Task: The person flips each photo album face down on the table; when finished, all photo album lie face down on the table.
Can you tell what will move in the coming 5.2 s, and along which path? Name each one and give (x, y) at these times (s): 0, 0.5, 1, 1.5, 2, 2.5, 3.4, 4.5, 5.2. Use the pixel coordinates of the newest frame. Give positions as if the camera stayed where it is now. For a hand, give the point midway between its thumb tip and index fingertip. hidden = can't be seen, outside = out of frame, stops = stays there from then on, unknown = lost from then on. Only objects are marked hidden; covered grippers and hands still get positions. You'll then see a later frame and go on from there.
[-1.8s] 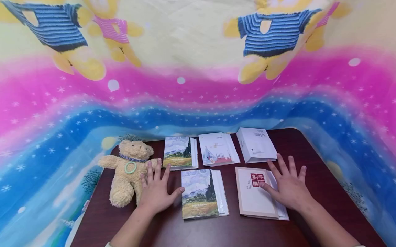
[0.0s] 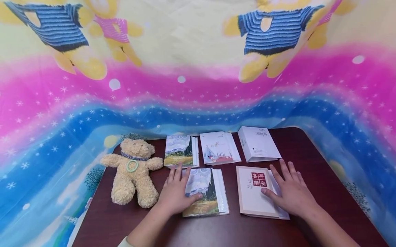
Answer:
left hand: (197, 181) (210, 181) (223, 184) (234, 187) (240, 190) (245, 192) (247, 193) (248, 190) (249, 185)
right hand: (270, 178) (269, 180) (270, 183) (271, 185) (273, 187) (277, 188) (276, 189) (269, 189) (265, 188)

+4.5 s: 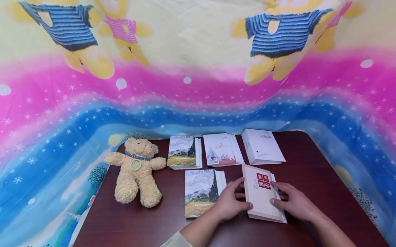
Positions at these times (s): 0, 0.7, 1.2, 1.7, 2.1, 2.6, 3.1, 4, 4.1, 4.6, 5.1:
beige photo album with red Chinese characters: (263, 193) (259, 190) (257, 188) (255, 188) (254, 187) (257, 187) (261, 187) (268, 188) (269, 188) (272, 188) (275, 189)
left hand: (252, 192) (253, 187) (256, 187) (259, 187) (261, 186) (261, 186) (260, 186) (266, 190) (266, 191) (269, 197) (270, 201)
right hand: (273, 193) (268, 191) (265, 190) (263, 189) (261, 189) (265, 185) (270, 181) (281, 180) (281, 180) (286, 182) (292, 183)

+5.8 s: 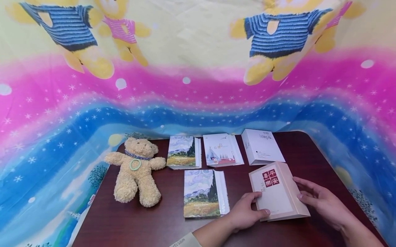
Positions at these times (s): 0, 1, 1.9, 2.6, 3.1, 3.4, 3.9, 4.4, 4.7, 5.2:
left hand: (269, 204) (266, 204) (265, 203) (251, 196) (234, 188) (222, 185) (207, 181) (198, 184) (195, 185) (194, 187)
right hand: (298, 187) (297, 192) (296, 194) (284, 185) (266, 181) (255, 180) (241, 179) (233, 180) (230, 180) (227, 183)

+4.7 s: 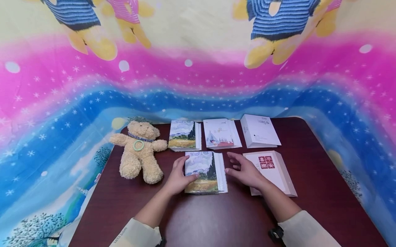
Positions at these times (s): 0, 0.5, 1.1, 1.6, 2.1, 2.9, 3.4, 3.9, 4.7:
left hand: (195, 166) (194, 168) (195, 168) (197, 167) (198, 164) (200, 161) (201, 158) (204, 157) (208, 158)
right hand: (229, 162) (225, 165) (221, 167) (221, 168) (220, 168) (215, 168) (212, 168) (211, 169) (213, 166)

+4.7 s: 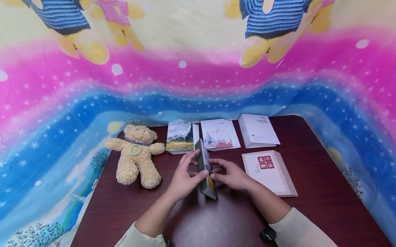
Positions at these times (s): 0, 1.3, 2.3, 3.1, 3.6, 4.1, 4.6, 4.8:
landscape painting photo album with green spine: (206, 170) (213, 168) (221, 168) (227, 169) (228, 170) (226, 171) (220, 172) (216, 173)
left hand: (206, 160) (211, 161) (218, 165) (224, 171) (224, 173) (221, 173) (215, 175) (212, 176)
right hand: (211, 168) (218, 159) (226, 157) (236, 158) (241, 159) (240, 162) (237, 165) (235, 167)

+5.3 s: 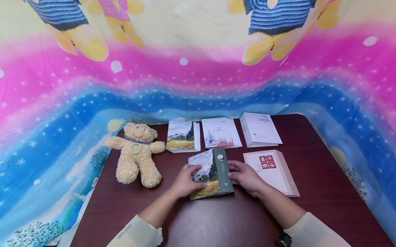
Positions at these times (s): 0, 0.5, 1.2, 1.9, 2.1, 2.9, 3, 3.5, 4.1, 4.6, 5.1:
left hand: (207, 176) (204, 177) (205, 178) (204, 177) (204, 176) (196, 166) (194, 164) (185, 158) (176, 152) (174, 148) (174, 146)
right hand: (229, 169) (227, 172) (228, 175) (227, 176) (225, 175) (218, 164) (217, 163) (213, 156) (204, 149) (197, 144) (195, 143)

